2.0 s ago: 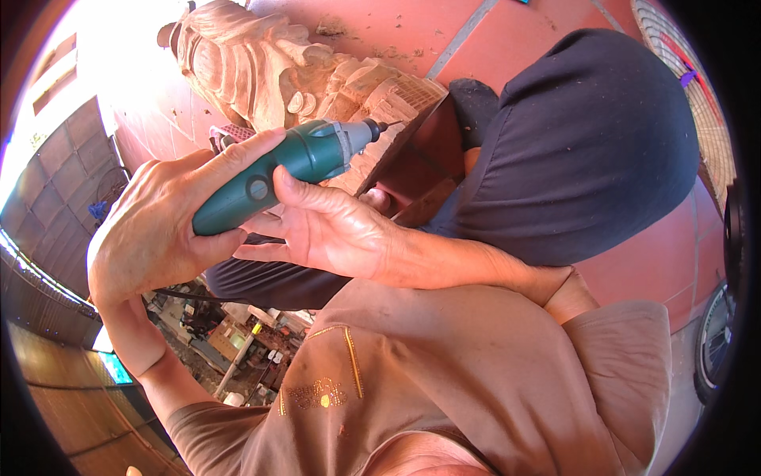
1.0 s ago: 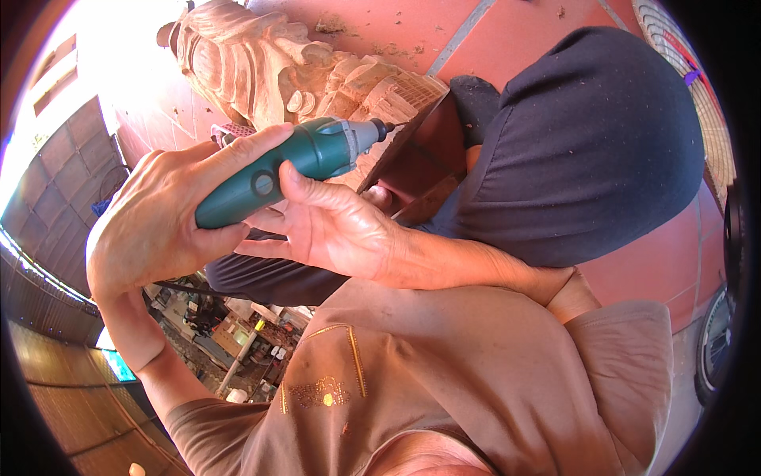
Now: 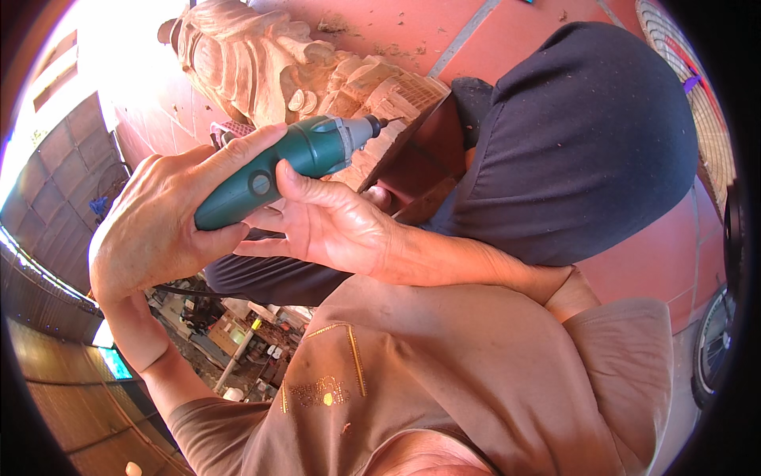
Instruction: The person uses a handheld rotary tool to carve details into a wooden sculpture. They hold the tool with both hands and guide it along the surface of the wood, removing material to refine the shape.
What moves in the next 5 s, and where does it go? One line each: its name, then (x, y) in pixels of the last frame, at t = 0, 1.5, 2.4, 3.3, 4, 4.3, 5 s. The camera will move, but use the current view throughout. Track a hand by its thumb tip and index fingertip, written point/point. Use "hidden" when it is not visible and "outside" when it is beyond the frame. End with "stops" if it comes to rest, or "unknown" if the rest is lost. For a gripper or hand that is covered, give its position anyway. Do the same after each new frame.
left hand: (226, 226)/(278, 123) (231, 221)/(263, 124) (239, 230)/(277, 135) (237, 230)/(274, 135) (234, 222)/(261, 132) (235, 233)/(265, 140) (240, 227)/(267, 136)
right hand: (283, 159)/(245, 166) (272, 154)/(236, 169) (283, 172)/(252, 173) (279, 171)/(250, 175) (270, 164)/(239, 173) (273, 172)/(245, 178) (273, 171)/(246, 174)

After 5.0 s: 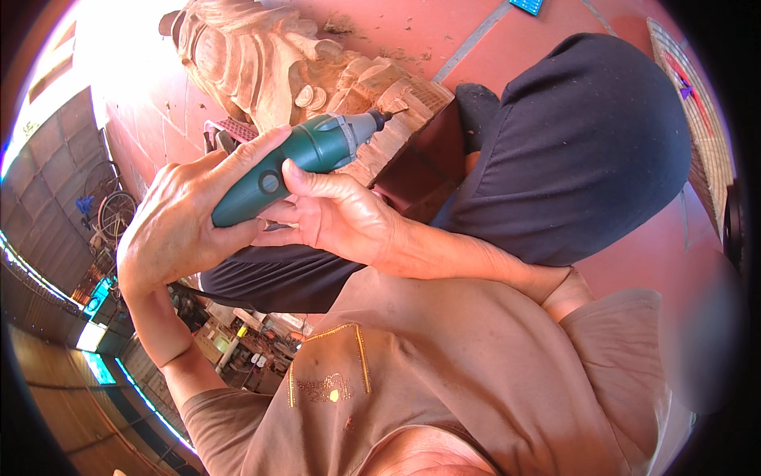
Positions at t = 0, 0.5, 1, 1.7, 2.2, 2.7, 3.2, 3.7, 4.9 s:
green rotary tool: (298, 159) (293, 160) (303, 163) (299, 163) (298, 161) (303, 165) (312, 170) (313, 171) (297, 162)
left hand: (246, 221)/(283, 124) (246, 224)/(276, 125) (250, 224)/(287, 130) (251, 225)/(282, 127) (250, 224)/(279, 127) (251, 225)/(286, 129) (257, 229)/(295, 135) (256, 239)/(289, 143) (250, 227)/(276, 131)
right hand: (286, 161)/(254, 164) (284, 161)/(254, 167) (292, 165)/(259, 167) (287, 167)/(257, 170) (285, 164)/(256, 167) (289, 168)/(261, 170) (299, 171)/(271, 174) (302, 176)/(270, 176) (285, 167)/(258, 169)

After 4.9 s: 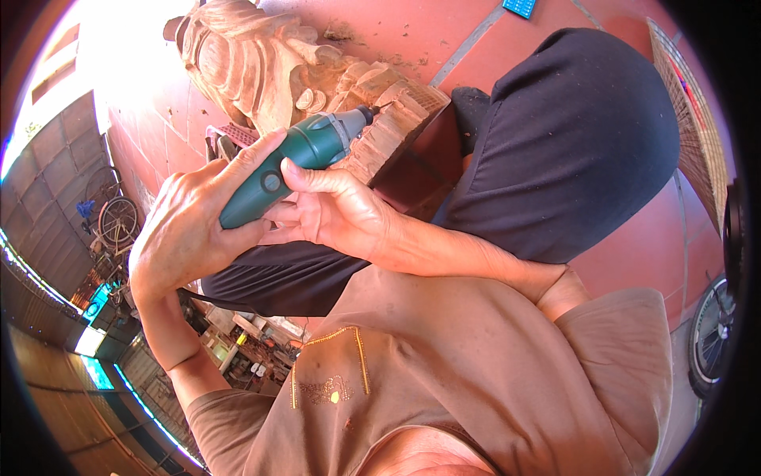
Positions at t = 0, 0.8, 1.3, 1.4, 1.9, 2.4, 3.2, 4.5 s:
green rotary tool: (297, 158) (306, 164) (301, 159) (303, 159) (304, 164) (300, 160) (316, 169) (304, 168)
left hand: (251, 222)/(277, 128) (256, 222)/(290, 131) (255, 222)/(282, 128) (254, 223)/(283, 128) (255, 225)/(284, 133) (254, 223)/(279, 128) (260, 227)/(299, 136) (256, 228)/(285, 133)
right hand: (285, 163)/(259, 166) (295, 168)/(268, 169) (288, 161)/(264, 164) (290, 163)/(266, 166) (291, 167)/(266, 171) (286, 166)/(260, 169) (303, 175)/(272, 172) (293, 170)/(266, 172)

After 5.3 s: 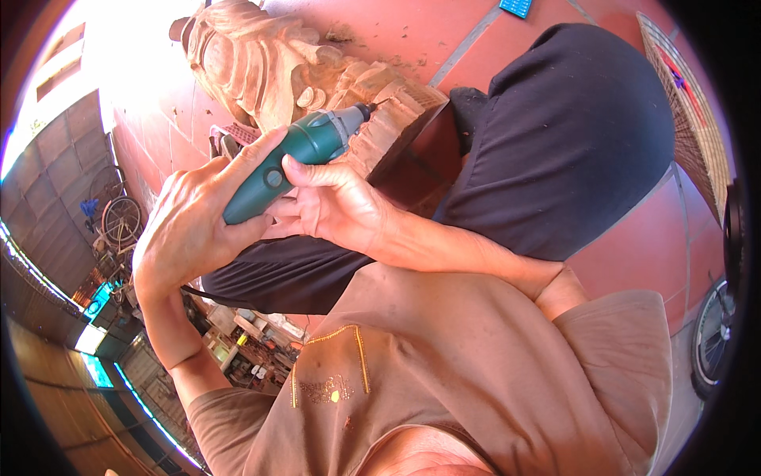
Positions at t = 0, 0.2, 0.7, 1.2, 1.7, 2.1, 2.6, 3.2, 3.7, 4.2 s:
green rotary tool: (297, 155) (301, 157) (303, 159) (299, 156) (307, 161) (313, 164) (316, 168) (306, 165) (299, 156) (307, 162)
left hand: (252, 217)/(277, 125) (255, 219)/(284, 128) (258, 220)/(284, 129) (257, 216)/(281, 125) (258, 221)/(291, 129) (261, 217)/(299, 132) (267, 227)/(300, 139) (256, 225)/(279, 141) (258, 214)/(282, 127) (258, 219)/(285, 135)
right hand: (286, 157)/(260, 160) (289, 158)/(263, 163) (292, 160)/(267, 164) (286, 157)/(263, 162) (295, 164)/(270, 165) (304, 163)/(275, 168) (304, 169)/(277, 175) (295, 167)/(271, 170) (289, 158)/(269, 163) (297, 165)/(273, 166)

